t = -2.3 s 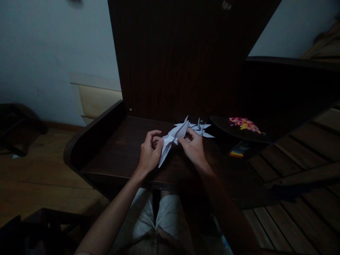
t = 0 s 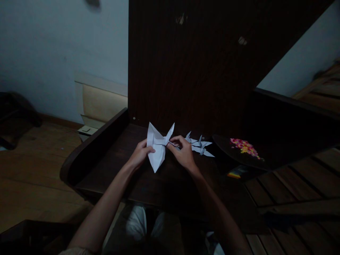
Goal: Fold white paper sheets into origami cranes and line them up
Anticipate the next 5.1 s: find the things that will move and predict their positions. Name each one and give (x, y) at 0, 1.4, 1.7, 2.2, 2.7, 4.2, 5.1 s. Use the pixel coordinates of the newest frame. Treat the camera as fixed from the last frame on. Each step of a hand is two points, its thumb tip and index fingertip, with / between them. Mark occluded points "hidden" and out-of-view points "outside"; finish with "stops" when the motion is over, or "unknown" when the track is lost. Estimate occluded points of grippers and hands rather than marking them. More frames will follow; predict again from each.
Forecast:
white paper crane: (159, 145) (163, 148) (166, 151) (166, 148) (167, 150) (160, 140) (156, 150)
left hand: (155, 150)/(158, 142) (162, 144)/(162, 143) (160, 147)/(161, 148) (164, 151)/(167, 144) (160, 147)/(165, 143) (156, 146)/(155, 137) (156, 149)/(156, 144)
right hand: (169, 144)/(170, 142) (171, 146)/(169, 148) (171, 146)/(171, 147) (169, 149)/(167, 146) (169, 144)/(171, 136) (167, 140)/(170, 129) (165, 138)/(169, 131)

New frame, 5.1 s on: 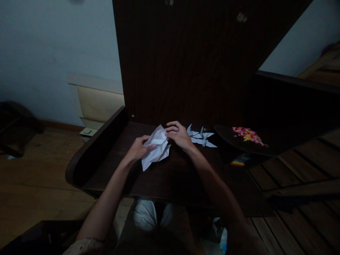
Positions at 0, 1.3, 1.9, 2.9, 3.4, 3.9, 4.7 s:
white paper crane: (157, 146) (158, 138) (155, 141) (153, 136) (152, 135) (152, 128) (147, 133)
left hand: (157, 145)/(156, 140) (150, 148)/(150, 142) (145, 151)/(147, 147) (152, 138)/(148, 138) (151, 135)/(148, 136) (145, 138)/(142, 136) (132, 142)/(122, 130)
right hand: (165, 133)/(168, 126) (173, 135)/(171, 126) (168, 139)/(167, 143) (166, 136)/(164, 141) (165, 136)/(161, 135) (169, 132)/(169, 134) (166, 133)/(164, 135)

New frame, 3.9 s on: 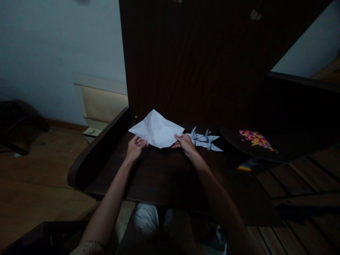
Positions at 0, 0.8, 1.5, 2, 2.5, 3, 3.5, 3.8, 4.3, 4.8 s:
white paper crane: (157, 130) (151, 135) (143, 137) (140, 137) (144, 136) stops
white paper crane: (194, 142) (194, 142) (194, 142) (195, 141) (189, 147) (184, 148) (184, 148) (187, 151) stops
left hand: (149, 140)/(146, 138) (135, 144)/(125, 132) (151, 151)/(154, 143) (151, 139)/(144, 130) (169, 139)/(167, 134) (175, 144)/(174, 146) (169, 141)/(168, 141) (178, 147)/(177, 144) (177, 146)/(178, 147) (162, 139)/(157, 129)
right hand: (174, 135)/(173, 137) (170, 135)/(168, 138) (181, 154)/(180, 157) (195, 144)/(197, 142) (192, 150)/(188, 147) (186, 159)/(182, 157) (188, 152)/(189, 154) (185, 156)/(185, 157) (192, 151)/(193, 147) (194, 150)/(197, 145)

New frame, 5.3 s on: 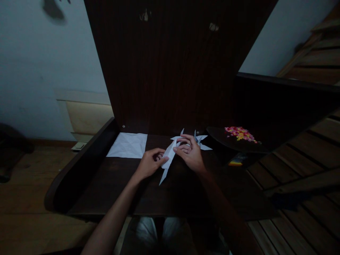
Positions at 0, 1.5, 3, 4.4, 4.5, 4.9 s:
white paper crane: (169, 154) (162, 151) (163, 150) (162, 152) (162, 154) (159, 157)
left hand: (169, 159)/(167, 155) (162, 157)/(157, 154) (161, 153)/(159, 150) (150, 151)/(151, 147) (152, 152)/(152, 150) (156, 157)/(153, 155)
right hand: (174, 150)/(180, 138) (169, 156)/(167, 150) (169, 154)/(168, 151) (179, 152)/(179, 153) (177, 154)/(177, 153) (168, 155)/(170, 149)

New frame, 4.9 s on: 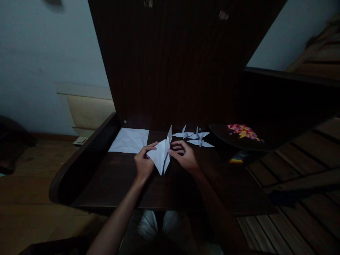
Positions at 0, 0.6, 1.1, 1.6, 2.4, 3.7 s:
white paper crane: (162, 152) (168, 153) (169, 144) (172, 147) (166, 147) (161, 154)
left hand: (158, 153)/(156, 150) (159, 156)/(158, 153) (171, 154)/(166, 145) (166, 149)/(163, 145) (160, 152)/(159, 137) (151, 149)/(150, 150)
right hand: (171, 151)/(173, 145) (179, 145)/(178, 145) (179, 149)/(175, 145) (181, 146)/(181, 142) (177, 151)/(171, 148) (182, 146)/(178, 147)

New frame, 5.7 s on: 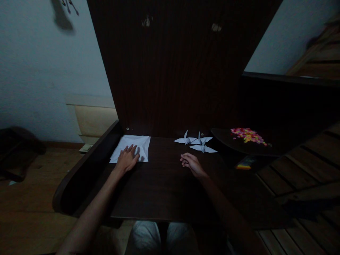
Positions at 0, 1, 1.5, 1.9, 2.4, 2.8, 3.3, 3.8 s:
white paper crane: (186, 140) (184, 144) (165, 158) (162, 156) (162, 157) (166, 158) (167, 162) (167, 162)
left hand: (139, 154)/(137, 146) (145, 150)/(142, 142) (165, 153)/(164, 151) (158, 151)/(158, 150) (157, 153)/(157, 151) (163, 159)/(162, 153) (163, 159)/(162, 155) (163, 155)/(163, 154)
right hand: (181, 155)/(182, 158) (188, 140)/(185, 138) (174, 159)/(165, 153) (178, 165)/(171, 158) (172, 164)/(172, 161) (170, 160)/(172, 159) (176, 158)/(178, 158) (175, 158)/(177, 159)

